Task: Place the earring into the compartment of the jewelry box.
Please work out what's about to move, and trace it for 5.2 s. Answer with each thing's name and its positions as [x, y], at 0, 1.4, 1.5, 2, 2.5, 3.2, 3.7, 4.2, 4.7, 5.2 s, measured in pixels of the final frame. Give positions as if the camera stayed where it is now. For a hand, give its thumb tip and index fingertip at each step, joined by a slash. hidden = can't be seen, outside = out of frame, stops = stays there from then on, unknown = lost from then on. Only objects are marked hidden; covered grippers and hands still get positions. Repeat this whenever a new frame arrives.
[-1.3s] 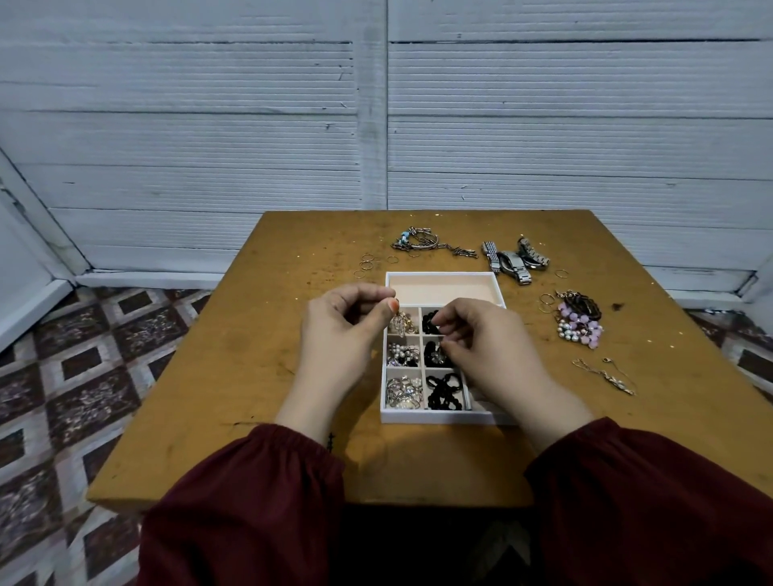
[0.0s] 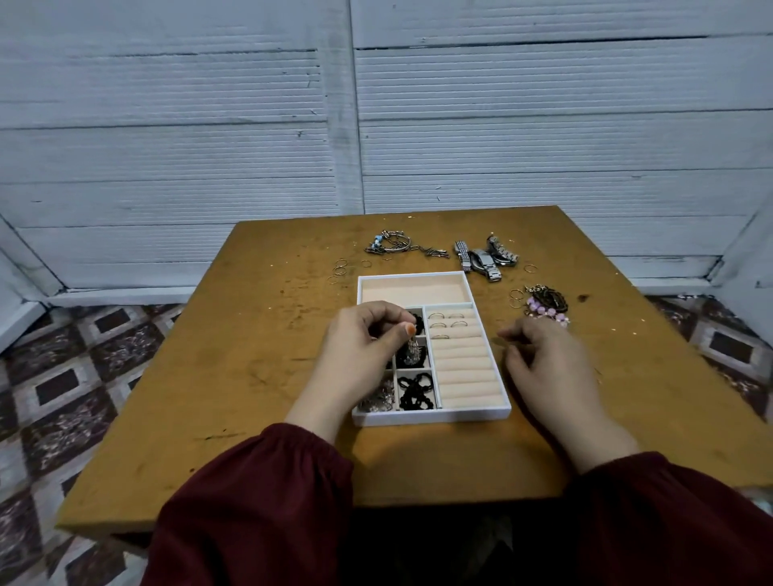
long thin jeweled earring: [584, 371] [584, 371] [584, 371] [584, 371] [584, 371] [584, 371] [584, 371] [578, 367] [579, 368] [605, 308]
thin metal ring: hidden hidden hidden [534, 297] hidden hidden hidden hidden hidden [560, 311]
left hand: [409, 324]/[416, 323] [415, 318]/[421, 310] [414, 315]/[421, 307] [507, 306]/[515, 304] [552, 302]/[553, 298] [550, 306]/[535, 301] [555, 300]/[544, 306] [557, 310]/[548, 320] [558, 316]/[550, 327] [549, 306]/[540, 322]
right hand: [515, 351]/[500, 335] [512, 360]/[494, 345] [515, 359]/[497, 346] [615, 329]/[610, 307] [600, 311]/[592, 300] [599, 316]/[591, 306] [600, 312]/[595, 303] [590, 354]/[589, 363] [586, 366]/[591, 373] [606, 318]/[605, 323]

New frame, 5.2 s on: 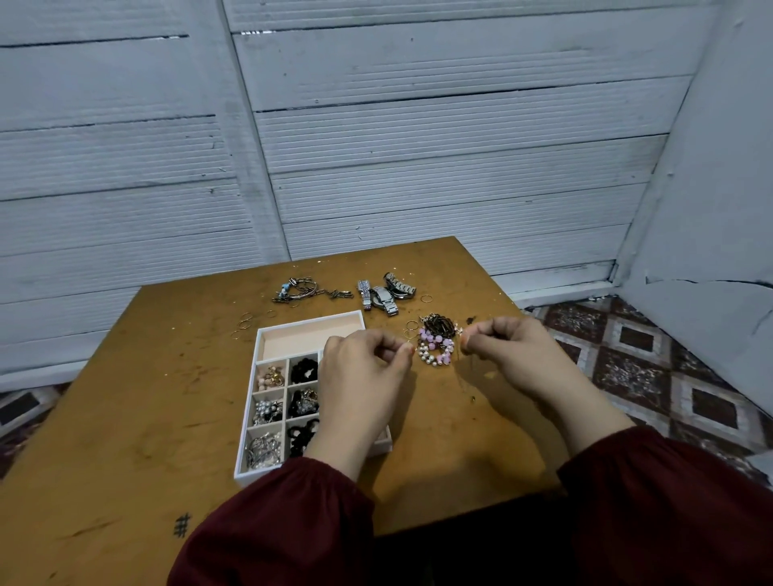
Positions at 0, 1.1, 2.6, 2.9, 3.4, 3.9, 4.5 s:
long thin jeweled earring: [457, 332] [366, 290] [389, 304] [388, 306] [364, 308] [280, 355] [261, 391]
thin metal ring: [412, 342] [336, 364] hidden hidden [351, 374] stops
left hand: [411, 337]/[406, 353] [333, 349]/[329, 352] [358, 353]/[347, 359] [357, 353]/[348, 360] [244, 372]/[248, 366] [219, 430]/[205, 399] [220, 431]/[203, 400]
right hand: [461, 340]/[460, 346] [368, 298]/[368, 297] [389, 309]/[389, 307] [388, 309]/[388, 307] [367, 309]/[366, 308] [287, 354]/[287, 355] [270, 393]/[267, 394]

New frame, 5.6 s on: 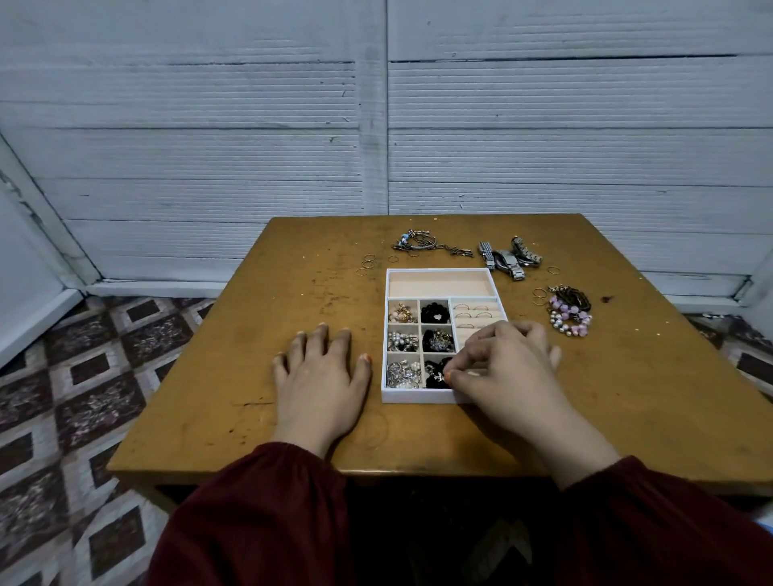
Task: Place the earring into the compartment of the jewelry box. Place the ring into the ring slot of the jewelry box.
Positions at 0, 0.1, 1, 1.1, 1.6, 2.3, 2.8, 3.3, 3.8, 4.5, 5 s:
thin metal ring: [368, 265] [368, 265] [368, 265] [368, 265] [368, 265] [368, 265] [368, 265] [355, 268] [353, 263] [379, 265] [448, 297]
thin metal ring: [377, 262] [377, 262] [377, 262] [377, 262] [377, 262] hidden hidden [367, 264] [367, 265] [410, 252] [499, 301]
left hand: [364, 350]/[345, 323] [364, 351]/[346, 323] [366, 352]/[349, 328] [366, 351]/[352, 330] [364, 317]/[354, 304] [359, 260]/[353, 256] [360, 260]/[355, 260] [345, 257]/[348, 257] [343, 256]/[348, 255] [372, 268]/[382, 252] [438, 297]/[453, 285]
right hand: [446, 364]/[446, 367] [448, 363]/[448, 368] [445, 351]/[458, 356] [451, 347]/[461, 351] [426, 299]/[428, 298] [384, 251]/[380, 247] [372, 257]/[377, 258] [364, 259]/[374, 257] [373, 250]/[370, 252] [418, 251]/[415, 248] [508, 300]/[504, 293]

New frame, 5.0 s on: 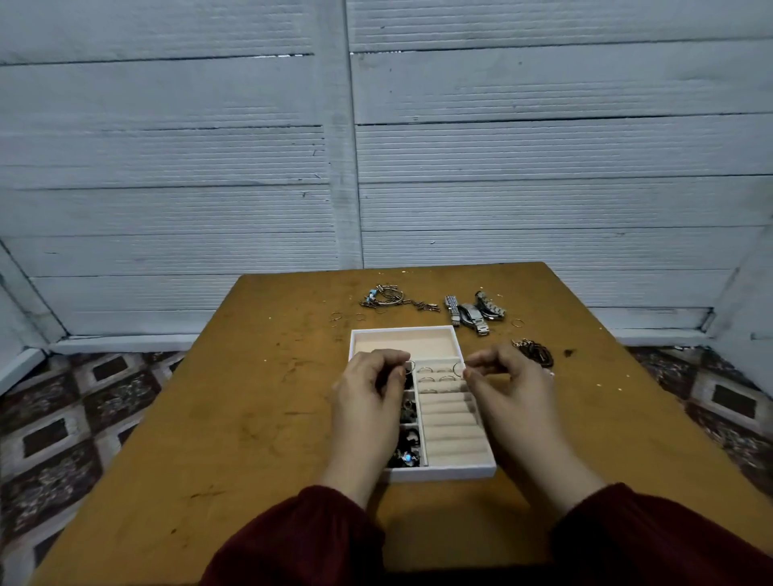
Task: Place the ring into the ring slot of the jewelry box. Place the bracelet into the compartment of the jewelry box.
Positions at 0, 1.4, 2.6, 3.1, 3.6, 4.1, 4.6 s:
thin metal ring: [408, 366] hidden [433, 401] stops
thin metal ring: [459, 370] [468, 387] [456, 398] stops
left hand: [398, 368]/[411, 356] [434, 385]/[444, 386] [330, 397]/[318, 381] [331, 399]/[319, 382] [331, 399]/[318, 381] [331, 399]/[319, 383] [337, 392]/[338, 378]
right hand: [467, 369]/[463, 360] [477, 390]/[476, 385] [462, 394]/[464, 395] [468, 398]/[454, 395] [472, 401]/[450, 398] [485, 387]/[480, 372] [503, 386]/[505, 366]

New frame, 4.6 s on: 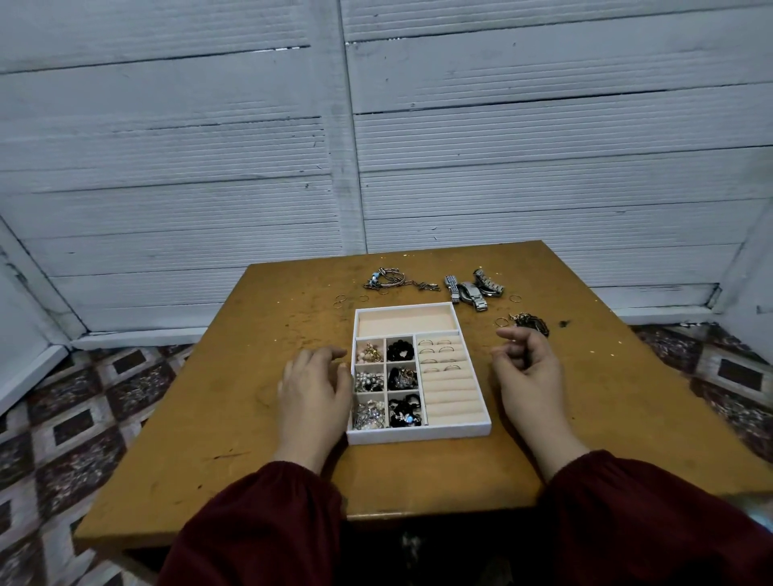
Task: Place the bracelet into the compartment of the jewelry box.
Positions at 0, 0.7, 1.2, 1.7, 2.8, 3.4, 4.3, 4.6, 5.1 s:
pink bead bracelet: [531, 340] [531, 340] [533, 342] [542, 327] [597, 318] [587, 324] [564, 324] [532, 309] [458, 312]
white pearl bracelet with dark charm: hidden [528, 353] [528, 353] [528, 353] [556, 351] [562, 324] [535, 298] [483, 306] [396, 315]
left hand: [342, 362]/[343, 350] [497, 318]/[502, 304] [518, 307]/[521, 300] [514, 307]/[518, 299] [542, 339]/[537, 341] [547, 302]/[557, 300] [523, 260]/[527, 250] [490, 251]/[493, 242] [396, 255]/[395, 243]
right hand: [496, 352]/[497, 332] [566, 332]/[566, 319] [529, 339]/[541, 340] [553, 320]/[551, 321] [605, 302]/[605, 299] [600, 306]/[598, 305] [563, 303]/[574, 295] [535, 285]/[547, 272] [458, 279]/[471, 267]

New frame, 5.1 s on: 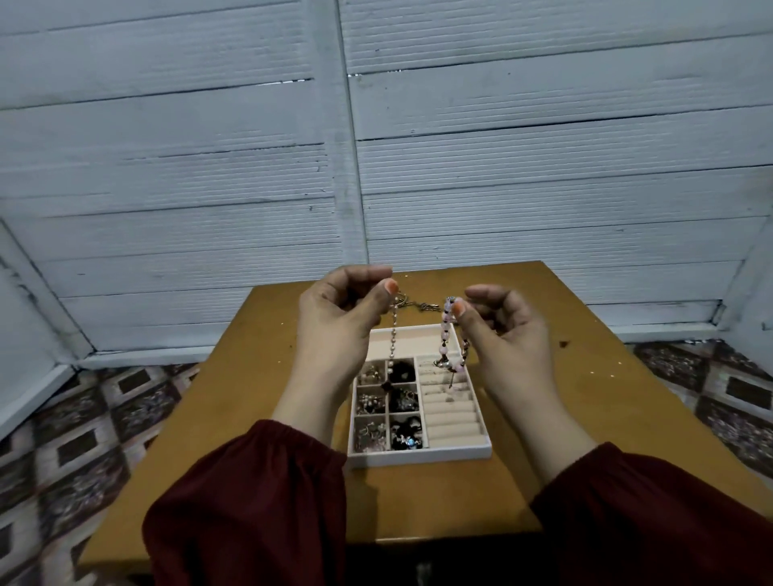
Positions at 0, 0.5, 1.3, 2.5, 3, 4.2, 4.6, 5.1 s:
pink bead bracelet: [453, 338] [412, 359] [402, 365] [405, 368] [404, 369] [360, 366] [358, 371] [363, 374]
white pearl bracelet with dark charm: [393, 342] [356, 376] [348, 396] [370, 425] [378, 436] stops
left hand: [393, 283]/[391, 272] [348, 325]/[343, 314] [346, 341]/[341, 332] [370, 402]/[368, 391] [375, 434]/[376, 424] [325, 400]/[317, 386] stops
right hand: [453, 305]/[465, 294] [410, 327]/[422, 316] [401, 334]/[413, 321] [403, 335]/[415, 324] [402, 338]/[415, 328] [362, 340]/[369, 328] [360, 356]/[365, 342] [367, 374]/[362, 360]

